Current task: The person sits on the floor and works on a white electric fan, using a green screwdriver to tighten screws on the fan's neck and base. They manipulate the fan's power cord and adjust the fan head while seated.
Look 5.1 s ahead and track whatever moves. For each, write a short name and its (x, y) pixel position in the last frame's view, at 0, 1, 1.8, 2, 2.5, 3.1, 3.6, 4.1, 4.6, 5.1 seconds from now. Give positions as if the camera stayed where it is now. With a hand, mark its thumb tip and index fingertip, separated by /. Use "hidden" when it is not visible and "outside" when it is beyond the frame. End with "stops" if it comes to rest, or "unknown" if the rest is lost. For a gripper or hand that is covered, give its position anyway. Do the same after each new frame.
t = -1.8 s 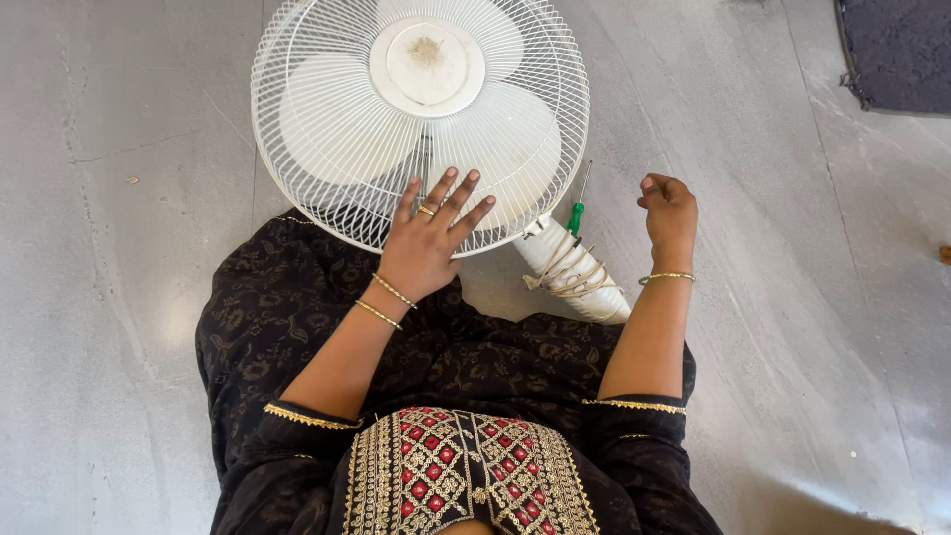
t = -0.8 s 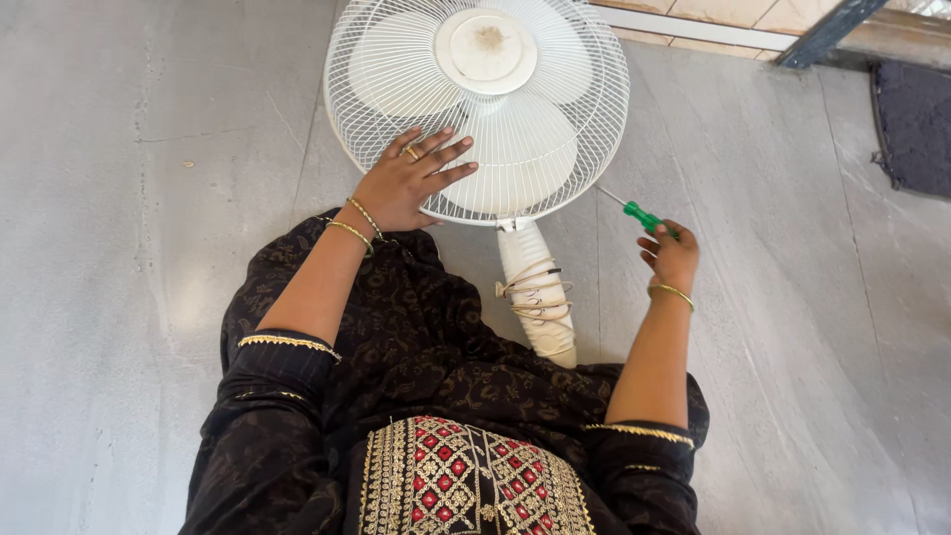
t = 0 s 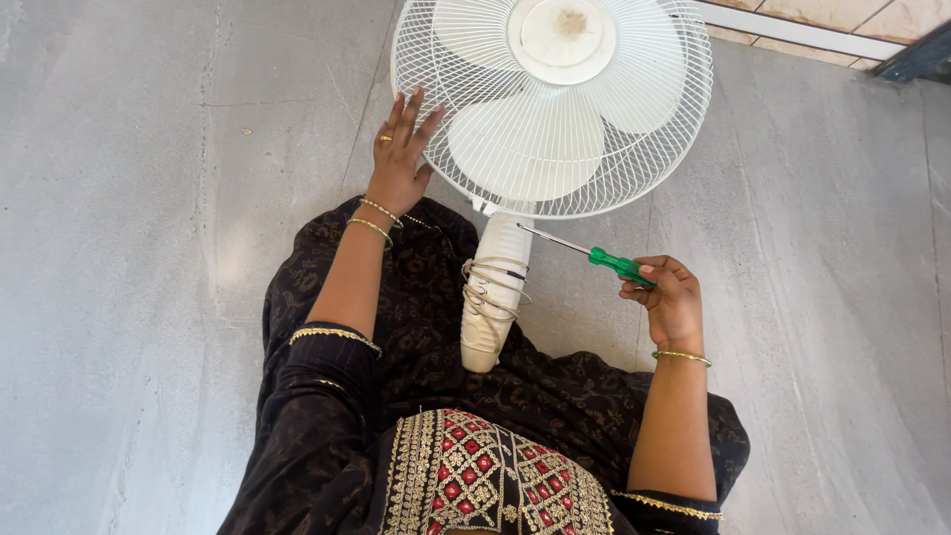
green-handled screwdriver: (594, 256) (556, 252) (567, 266) (572, 267) (563, 275) (556, 273) (546, 266) (539, 254) stops
left hand: (427, 167)/(443, 109) (459, 205)/(460, 206) (480, 215)/(477, 220) (479, 220)/(475, 225) (478, 216)/(478, 240) (484, 223)/(492, 245) (475, 219)/(474, 246) (476, 193)/(478, 223) (475, 215)/(476, 236) (478, 213)/(480, 237)
right hand: (647, 267)/(636, 263) (607, 266)/(595, 264) (587, 290)/(601, 280) (593, 287)/(607, 273) (575, 295)/(590, 286) (559, 288)/(582, 281) (559, 265)/(568, 269) (555, 277)/(560, 256) (548, 270)/(554, 262) (549, 268)/(554, 254)

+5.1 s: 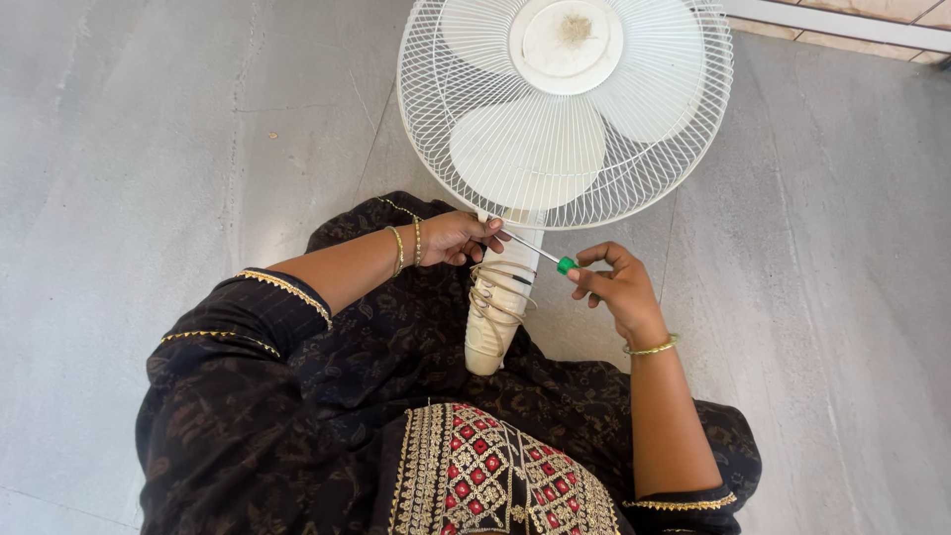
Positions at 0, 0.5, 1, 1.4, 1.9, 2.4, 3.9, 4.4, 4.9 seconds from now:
white electric fan: (559, 104) (563, 109) (577, 125) (586, 113) (586, 104) stops
green-handled screwdriver: (562, 263) (574, 250) (639, 257) (627, 269) (621, 268) (659, 257) (589, 247) (575, 243) (645, 273)
left hand: (501, 220)/(503, 244) (510, 222)/(511, 245) (496, 263)/(477, 242) (529, 303)/(507, 246) (532, 290)/(509, 243) (492, 226)/(486, 209) (514, 205)/(518, 219) (512, 194)/(513, 205) (498, 164)/(472, 145)
right hand: (572, 278)/(578, 265) (600, 243)/(601, 245) (663, 259)/(662, 270) (626, 282)/(640, 277) (618, 291)/(635, 278) (657, 266)/(668, 268) (597, 263)/(610, 257) (585, 253)/(583, 257) (643, 282)/(646, 283)

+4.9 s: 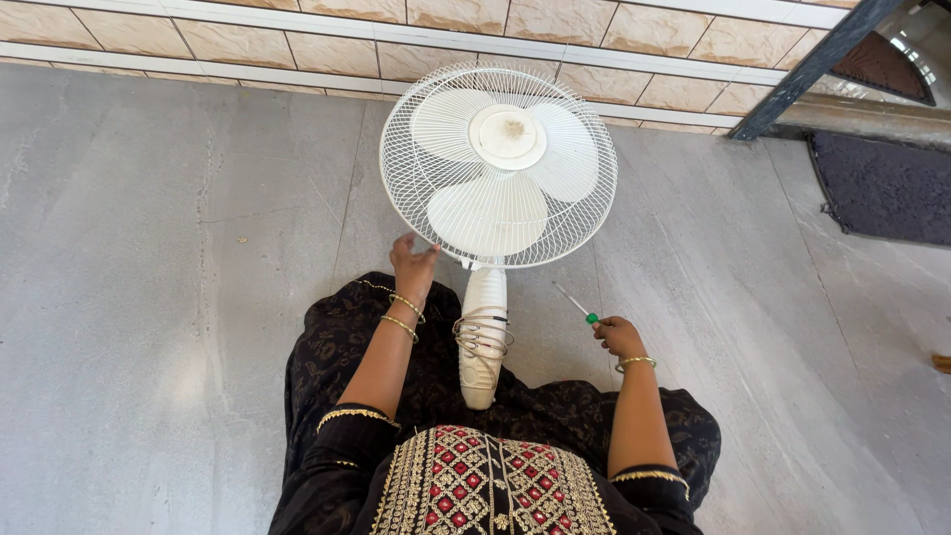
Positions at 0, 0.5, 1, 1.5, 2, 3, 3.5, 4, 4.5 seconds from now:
white electric fan: (498, 181) (502, 188) (501, 189) (494, 196) (496, 200) (490, 189) (492, 177) (489, 163) (483, 181)
left hand: (438, 243)/(411, 230) (499, 216)/(476, 178) (499, 215)/(478, 180) (498, 250)/(477, 212) (500, 259)/(482, 221) (492, 208)/(476, 170) (506, 194)/(487, 154) (501, 162)/(478, 128) (521, 218)/(489, 179)
right hand: (587, 321)/(591, 322) (595, 326)/(613, 322) (515, 193)/(548, 165) (506, 215)/(547, 188) (509, 224)/(550, 198) (500, 374)/(489, 340) (520, 359)/(514, 328) (540, 316)/(529, 300) (567, 231)/(587, 214)

